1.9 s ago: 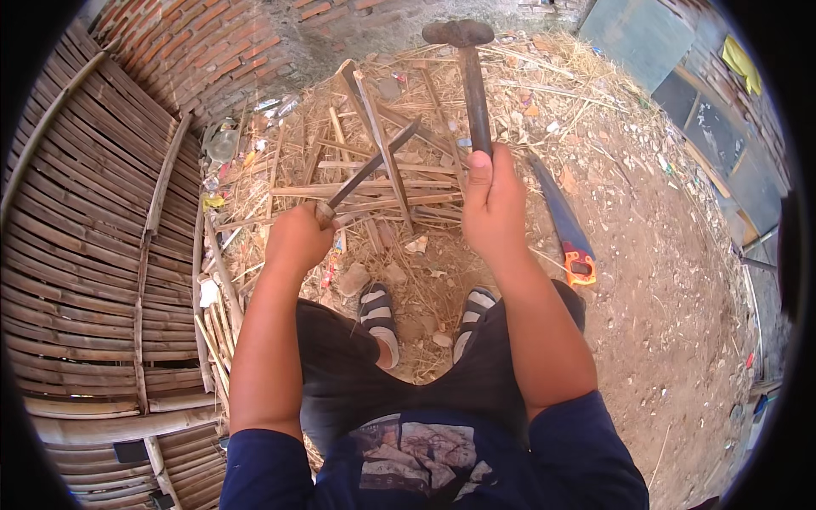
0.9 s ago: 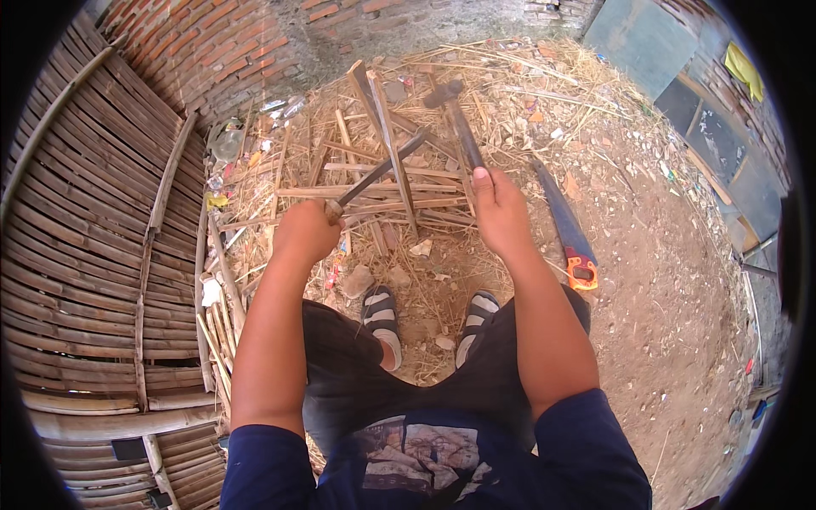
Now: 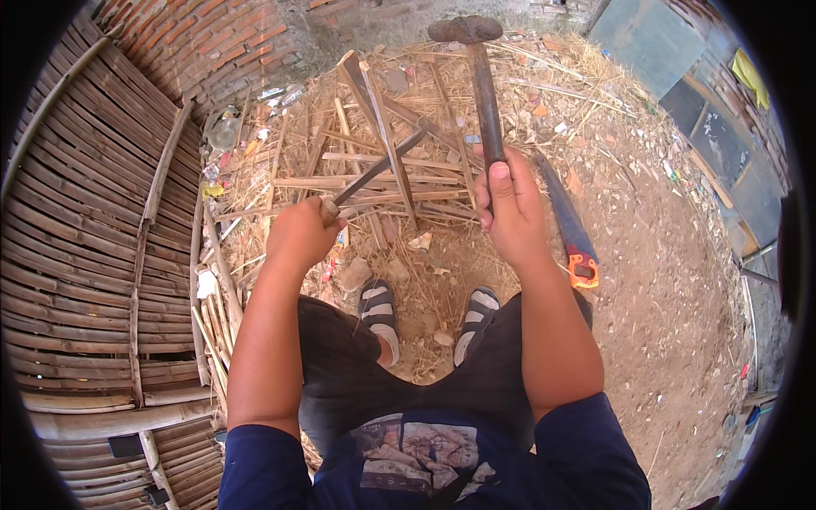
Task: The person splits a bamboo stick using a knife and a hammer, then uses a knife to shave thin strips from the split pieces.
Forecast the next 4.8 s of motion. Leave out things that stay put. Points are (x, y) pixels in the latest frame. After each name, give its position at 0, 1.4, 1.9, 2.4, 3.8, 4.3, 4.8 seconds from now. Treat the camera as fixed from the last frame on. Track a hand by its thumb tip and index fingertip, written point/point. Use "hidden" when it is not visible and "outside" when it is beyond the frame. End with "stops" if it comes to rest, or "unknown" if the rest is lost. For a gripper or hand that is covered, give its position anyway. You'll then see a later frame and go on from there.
hammer: (485, 92) (437, 147) (425, 152) (430, 153) (430, 144) (431, 152) (427, 170)
long knife with wooden handle: (374, 170) (372, 171) (371, 173) (370, 177) (373, 178) (377, 180) (383, 185)
bamboo stick: (375, 127) (365, 125) (363, 120) (371, 115) (367, 112) (375, 106) (391, 112)
thin split bamboo strip: (389, 143) (380, 141) (380, 137) (387, 132) (385, 129) (392, 126) (404, 132)
left hand: (343, 223)/(319, 221) (339, 224)/(317, 218) (341, 222)/(321, 218) (345, 224)/(324, 223) (350, 225)/(331, 221) (356, 224)/(335, 222) (357, 229)/(341, 225)
right hand: (494, 165)/(476, 163) (456, 181)/(463, 197) (447, 187)/(458, 199) (455, 184)/(460, 197) (456, 177)/(463, 194) (450, 181)/(463, 197) (444, 196)/(458, 205)

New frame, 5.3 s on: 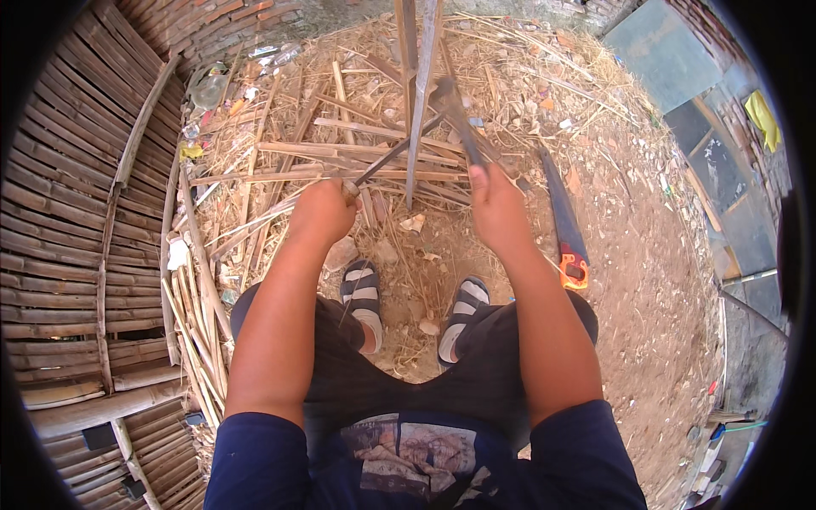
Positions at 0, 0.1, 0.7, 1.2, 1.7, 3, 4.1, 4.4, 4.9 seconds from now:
hammer: (462, 126) (443, 152) (445, 144) (452, 129) (514, 88) (442, 147) (445, 150) (494, 82) (453, 125)
bamboo stick: (409, 79) (417, 76) (401, 72) (393, 75) (388, 79) (386, 80) (377, 81) stops
thin split bamboo strip: (420, 102) (427, 101) (413, 98) (405, 98) (402, 102) (400, 100) (391, 101) (389, 103) (396, 104)
right hand: (470, 173)/(477, 185) (459, 184)/(470, 197) (460, 185)/(470, 195) (467, 173)/(475, 188) (497, 152)/(488, 159) (457, 179)/(465, 193) (458, 177)/(464, 189) (495, 137)/(488, 147) (466, 161)/(465, 174)

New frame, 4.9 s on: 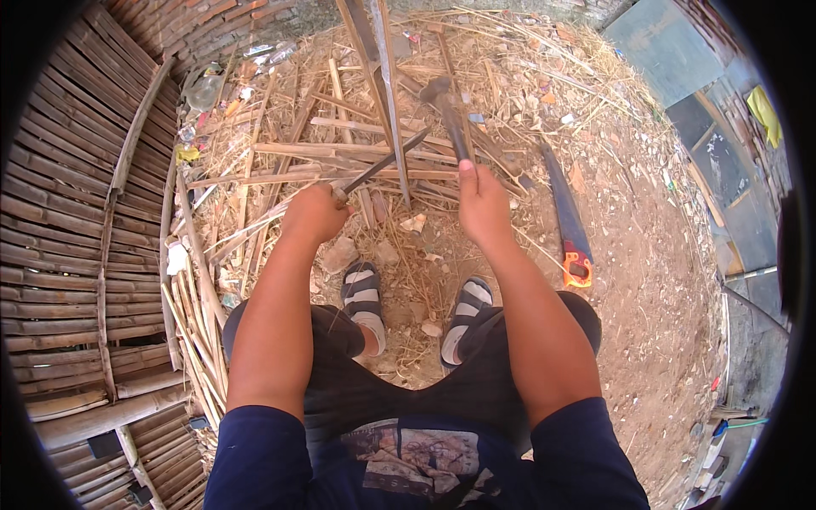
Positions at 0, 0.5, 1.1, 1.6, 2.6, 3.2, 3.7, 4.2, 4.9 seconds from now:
hammer: (451, 124) (449, 157) (442, 153) (445, 156) (497, 100) (444, 164) (475, 122) (484, 102) (449, 124)
bamboo stick: (374, 83) (384, 81) (400, 82) (407, 75) (418, 80) (409, 85) (398, 92) (393, 97) (395, 101)
thin split bamboo strip: (391, 102) (398, 101) (415, 102) (421, 98) (429, 102) (421, 104) (410, 111) (405, 115) (409, 117)
left hand: (350, 210)/(328, 203) (358, 207)/(335, 202) (358, 212)/(344, 204) (361, 211)/(348, 204) (361, 213)/(350, 206) (366, 212)/(350, 207) (364, 215)/(346, 212) stops
right hand: (465, 162)/(465, 174) (464, 178)/(467, 198) (454, 176)/(461, 193) (458, 182)/(465, 197) (488, 149)/(480, 169) (459, 184)/(466, 199) (465, 172)/(466, 189) (475, 156)/(469, 173) (457, 168)/(460, 182)

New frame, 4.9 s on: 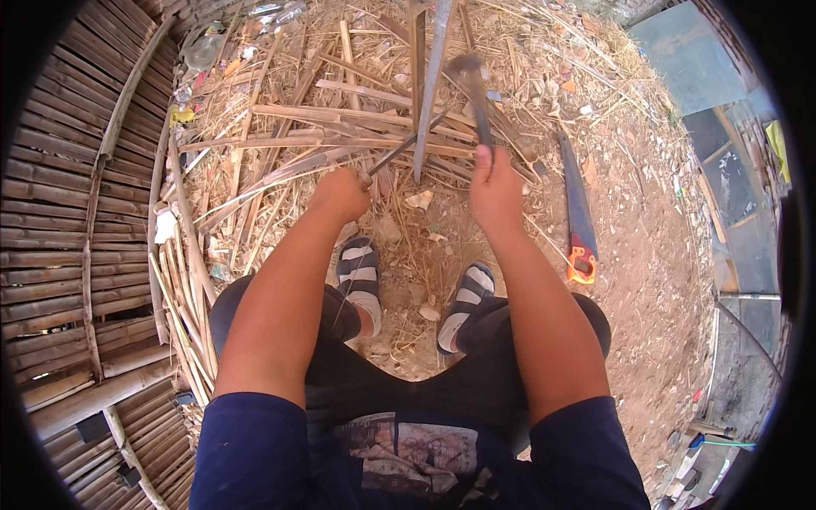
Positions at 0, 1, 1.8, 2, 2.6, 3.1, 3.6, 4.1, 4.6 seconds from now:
hammer: (478, 102) (509, 85) (455, 121) (509, 61) (494, 98) (513, 82) (517, 61) (491, 79) (473, 122)
bamboo stick: (417, 70) (409, 69) (398, 58) (402, 62) (404, 68) (406, 73) (404, 70) (426, 80) (437, 79)
thin split bamboo strip: (430, 89) (423, 88) (414, 79) (415, 83) (415, 88) (416, 93) (415, 90) (437, 97) (447, 97)
right hand: (483, 151)/(482, 167) (487, 141)/(484, 160) (468, 154)/(473, 172) (496, 118)/(487, 136) (483, 142)/(479, 155) (491, 132)/(487, 147) (501, 109)/(494, 126) (490, 122)/(485, 140) (481, 150)/(480, 168)

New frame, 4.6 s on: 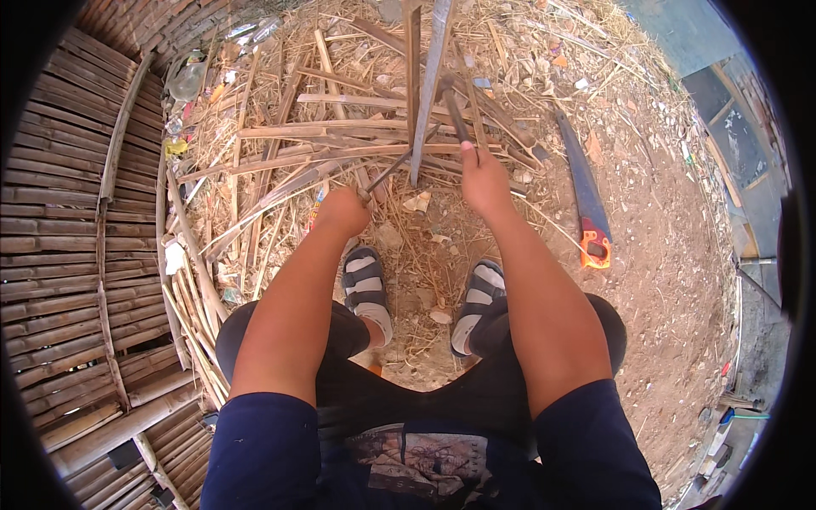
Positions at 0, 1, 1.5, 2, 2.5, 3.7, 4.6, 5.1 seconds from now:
hammer: (455, 115) (444, 87) (451, 173) (436, 146) (442, 150) (450, 114) (437, 145) (433, 191)
long knife with wooden handle: (396, 163) (386, 156) (387, 157) (387, 166) (396, 165) (392, 165) (392, 173) (384, 194)
bamboo stick: (413, 74) (368, 74) (369, 72) (387, 73) (411, 72) (379, 77) (374, 73) (323, 70)
thin split bamboo strip: (427, 92) (399, 92) (390, 86) (407, 89) (428, 89) (401, 91) (406, 87) (363, 100)
left hand: (369, 210)/(353, 205) (358, 206)/(341, 200) (359, 206)/(345, 201) (364, 206)/(349, 202) (373, 207)/(356, 202) (368, 210)/(352, 208) (372, 213)/(355, 210) (367, 227)/(350, 219)
right hand: (467, 144)/(471, 162) (459, 128)/(461, 146) (466, 189)/(476, 202) (449, 166)/(459, 185) (454, 167)/(463, 184) (462, 145)/(466, 159) (449, 166)/(456, 180) (446, 203)/(458, 215)

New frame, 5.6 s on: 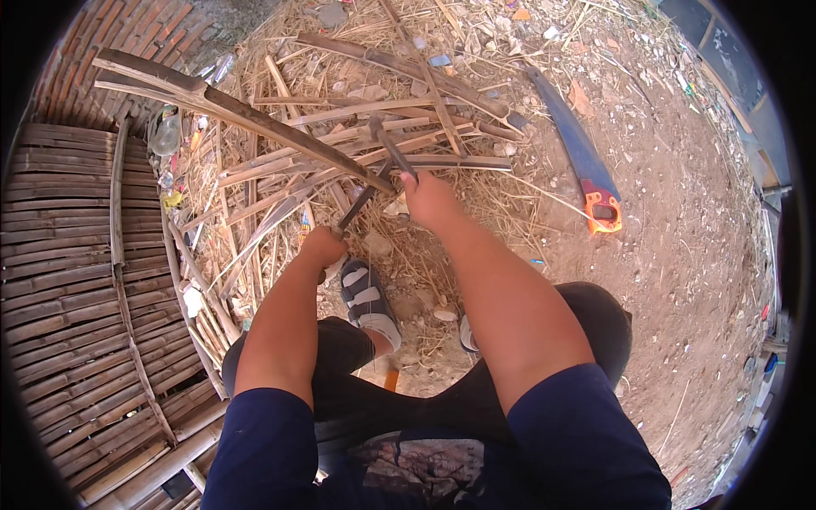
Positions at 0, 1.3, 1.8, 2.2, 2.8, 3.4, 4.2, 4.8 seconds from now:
hammer: (394, 150) (397, 52) (463, 4) (567, 236) hidden hidden hidden hidden
long knife with wooden handle: (362, 200) (363, 172) (196, 177) (166, 221) (160, 254) (171, 233) (209, 255) (201, 249)
bamboo stick: (242, 112) hidden (194, 151) (176, 224) (184, 247) (188, 250) (171, 243) (142, 236)
thin split bamboo strip: (236, 124) (234, 266) stops
left hand: (353, 244)/(333, 244) (368, 216)/(355, 227) (230, 192)/(248, 215) (188, 252)/(209, 262) (187, 285)/(198, 285) (206, 263)/(204, 263) (170, 252)/(170, 245) (125, 243)/(134, 230)
right hand: (405, 177)/(416, 190) (420, 87)/(430, 118) (519, 60)/(520, 102) (574, 259)/(579, 267) (603, 298)/(610, 301) (314, 282)/(313, 267) (211, 289)/(220, 267) (333, 206)/(335, 204)

